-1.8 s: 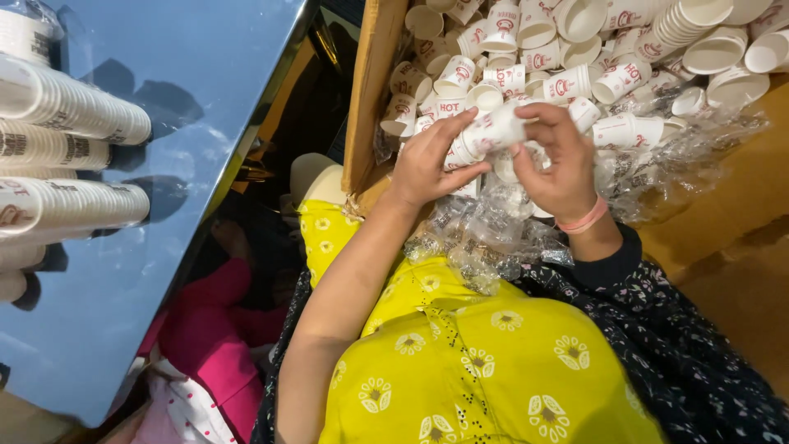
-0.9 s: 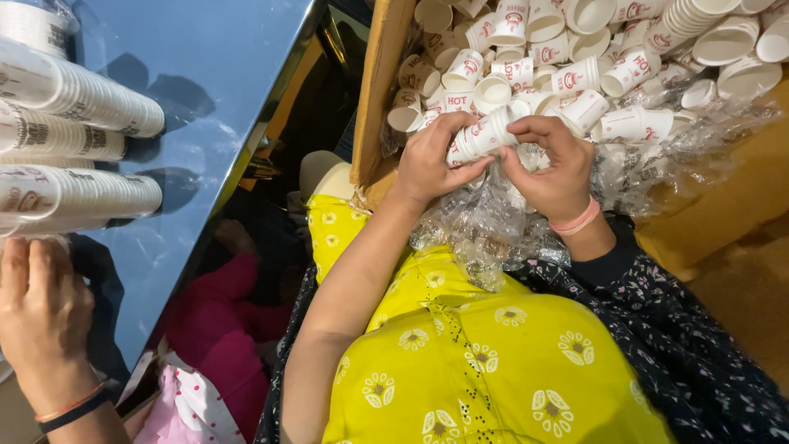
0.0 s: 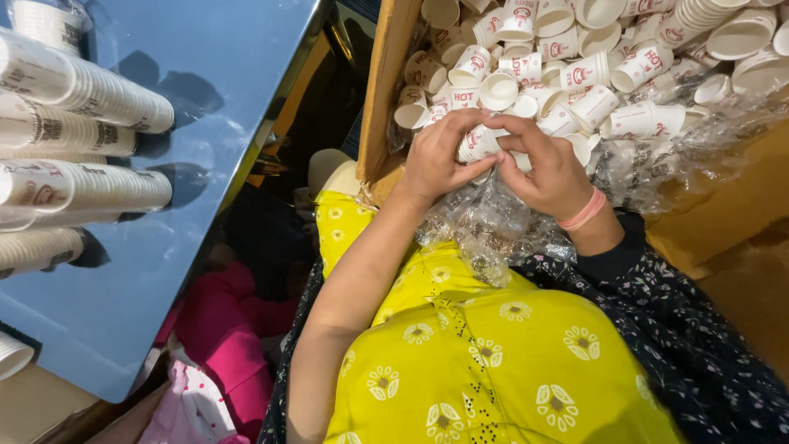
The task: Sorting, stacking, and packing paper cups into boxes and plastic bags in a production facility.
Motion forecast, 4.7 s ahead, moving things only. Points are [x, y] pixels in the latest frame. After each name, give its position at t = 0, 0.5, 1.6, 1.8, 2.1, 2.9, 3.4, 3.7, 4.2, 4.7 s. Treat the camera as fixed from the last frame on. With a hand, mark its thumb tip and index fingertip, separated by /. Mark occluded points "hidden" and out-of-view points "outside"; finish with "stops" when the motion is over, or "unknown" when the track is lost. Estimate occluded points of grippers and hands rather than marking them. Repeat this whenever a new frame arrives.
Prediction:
stack of white paper cups: [478, 142] [476, 145] [481, 152] [478, 147] [487, 137] [491, 143] stops
nested bunch of paper cups: [695, 16] [695, 16] [722, 20] [617, 76] [513, 125] hidden hidden hidden hidden hidden
left hand: [499, 158]/[482, 118] [503, 172]/[475, 114] [507, 167]/[484, 127] [504, 167]/[484, 121] [504, 163]/[486, 106] [510, 173]/[485, 109] [506, 165]/[485, 118] [511, 175]/[487, 115] [501, 157]/[484, 118] [508, 172]/[480, 120]
right hand: [502, 155]/[496, 120] [505, 155]/[498, 118] [676, 46]/[717, 15] [600, 101]/[610, 73] [517, 151]/[513, 131] [513, 163]/[517, 143] [529, 153]/[529, 135] [514, 164]/[517, 148] [524, 157]/[528, 142] [529, 150]/[530, 134]

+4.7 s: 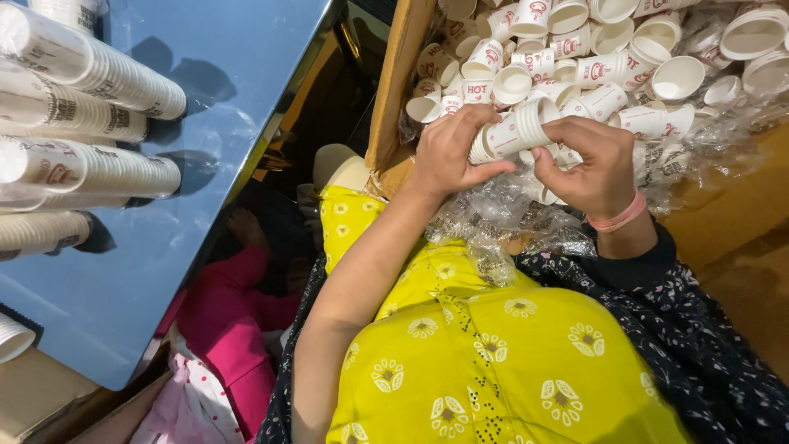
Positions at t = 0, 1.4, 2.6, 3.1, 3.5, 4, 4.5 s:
stack of white paper cups: [505, 134] [499, 138] [498, 137] stops
left hand: [518, 168]/[492, 115] [515, 155]/[502, 106] [513, 162]/[495, 111] [513, 169]/[501, 107] [507, 157]/[494, 116] [511, 170]/[483, 99] [511, 163]/[482, 108]
right hand: [540, 146]/[541, 130] [524, 161]/[521, 145] [522, 162]/[518, 145] [525, 160]/[517, 143] [546, 152]/[535, 137] [524, 157]/[509, 139] [599, 48]/[598, 18]

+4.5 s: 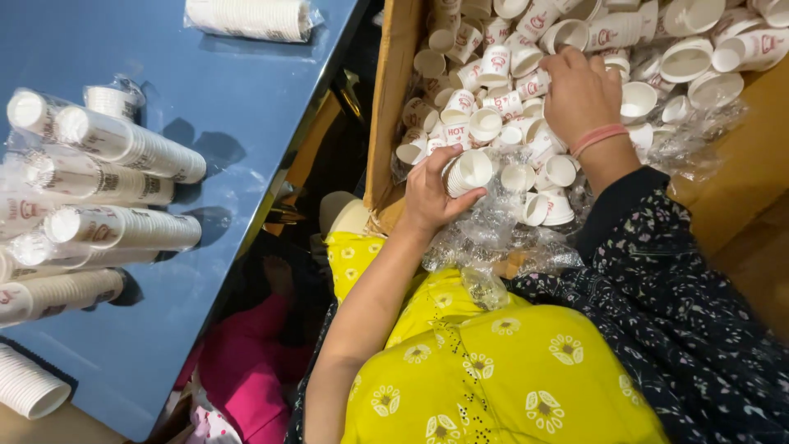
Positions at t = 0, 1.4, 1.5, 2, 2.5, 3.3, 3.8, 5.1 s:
stack of white paper cups: [467, 173] [463, 170] [460, 168] [460, 170] [461, 169] [466, 165] [455, 156] [466, 173]
short stack of paper cups: [538, 83] [522, 126] [512, 124] [501, 146] [502, 140] hidden hidden hidden
left hand: [488, 193]/[454, 148] [479, 187]/[448, 140] [477, 186]/[446, 141] [480, 187]/[445, 144] [479, 187]/[445, 144] [479, 190]/[446, 147] [461, 182]/[431, 140] [482, 190]/[465, 154]
right hand: [551, 88]/[546, 64] [543, 141]/[532, 127] [536, 145]/[526, 129] [508, 170]/[523, 160] [530, 151]/[528, 139] [485, 179]/[489, 163] [481, 130]/[464, 109] [471, 158]/[460, 149]

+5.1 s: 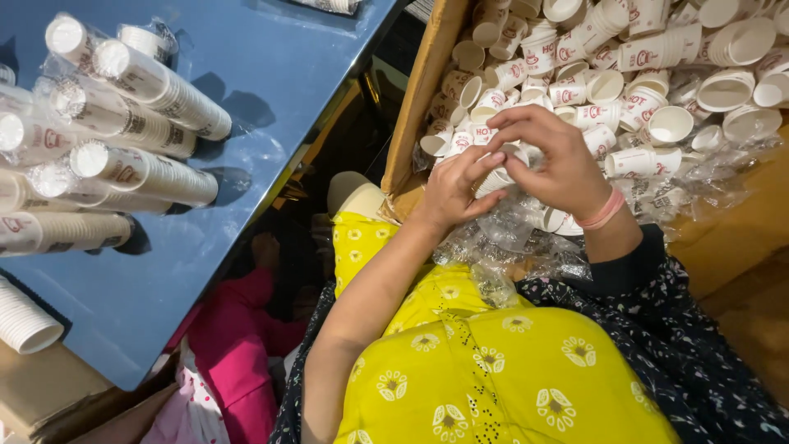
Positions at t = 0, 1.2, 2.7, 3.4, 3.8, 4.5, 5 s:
stack of white paper cups: [499, 173] [451, 155] [269, 126] stops
crumpled clear plastic wrap: [503, 247] [503, 247] [503, 247] [503, 247] [484, 250] [488, 248] [640, 129]
left hand: [508, 192]/[500, 154] [457, 152]/[434, 115] [492, 176]/[489, 132] [482, 165]/[490, 158] [459, 154]/[466, 149] [453, 152]/[454, 130] [453, 153]/[456, 132]
right hand: [506, 158]/[497, 148] [525, 156]/[568, 126] [311, 183]/[291, 106] [642, 106]/[699, 44] [483, 259]/[476, 245] [492, 247]/[463, 235] [655, 101]/[661, 89]

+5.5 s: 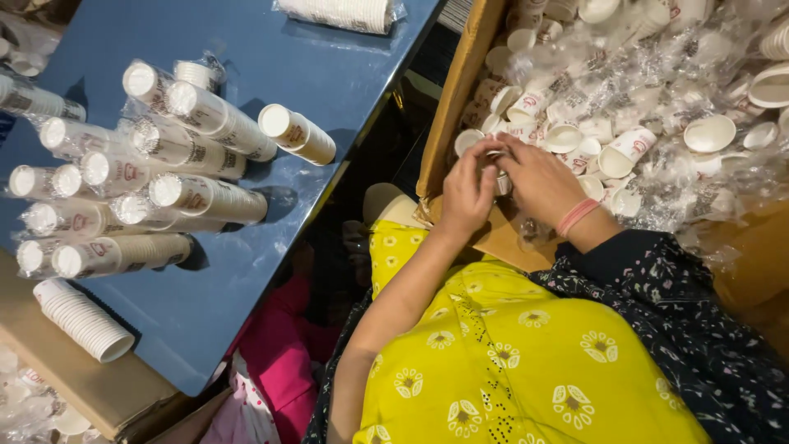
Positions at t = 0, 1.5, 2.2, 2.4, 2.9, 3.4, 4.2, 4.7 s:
small stack of white paper cups: [498, 175] [499, 180] [495, 195] [493, 194] [488, 198] [492, 198] [495, 193] [484, 190]
white paper cup with red print: hidden hidden hidden [507, 186] [546, 151] [604, 147] hidden hidden
left hand: [489, 164]/[489, 143] [517, 195]/[503, 151] [516, 204]/[515, 170] [512, 202]/[513, 166] [505, 210]/[501, 151] [514, 208]/[512, 166] [516, 212]/[499, 152] [508, 200]/[484, 180]
right hand: [518, 182]/[501, 156] [556, 160]/[554, 155] [518, 212]/[518, 208] [515, 206]/[513, 201] [575, 161]/[571, 161] [553, 168]/[541, 146] [517, 189]/[513, 178] [522, 189]/[510, 186]

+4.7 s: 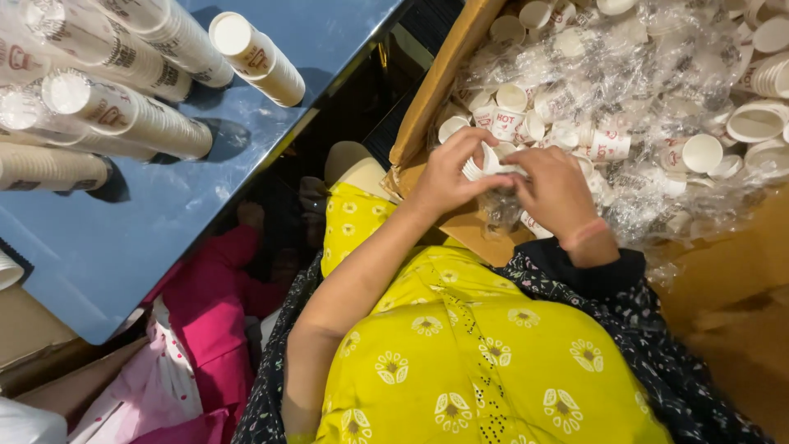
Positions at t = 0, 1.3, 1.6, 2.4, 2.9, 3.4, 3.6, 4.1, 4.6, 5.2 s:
white paper cup with red print: hidden [511, 157] [510, 159] [551, 135] hidden hidden hidden hidden hidden hidden
white paper cup with red print: hidden hidden hidden hidden hidden hidden [490, 150] [537, 120] hidden hidden
left hand: [506, 179]/[485, 153] [510, 199]/[498, 149] [510, 187]/[511, 137] [508, 192]/[491, 133] [506, 178]/[497, 133] [505, 184]/[492, 127] [502, 172]/[484, 131] [504, 162]/[486, 110] [514, 177]/[496, 151] [506, 184]/[504, 140]
right hand: [521, 169]/[509, 165] [537, 169]/[531, 156] [524, 179]/[520, 167] [576, 147]/[581, 140] [526, 142]/[514, 112] [519, 174]/[508, 159] [506, 175]/[490, 160] [554, 130]/[550, 124] [547, 137]/[535, 132] [505, 177]/[491, 146]

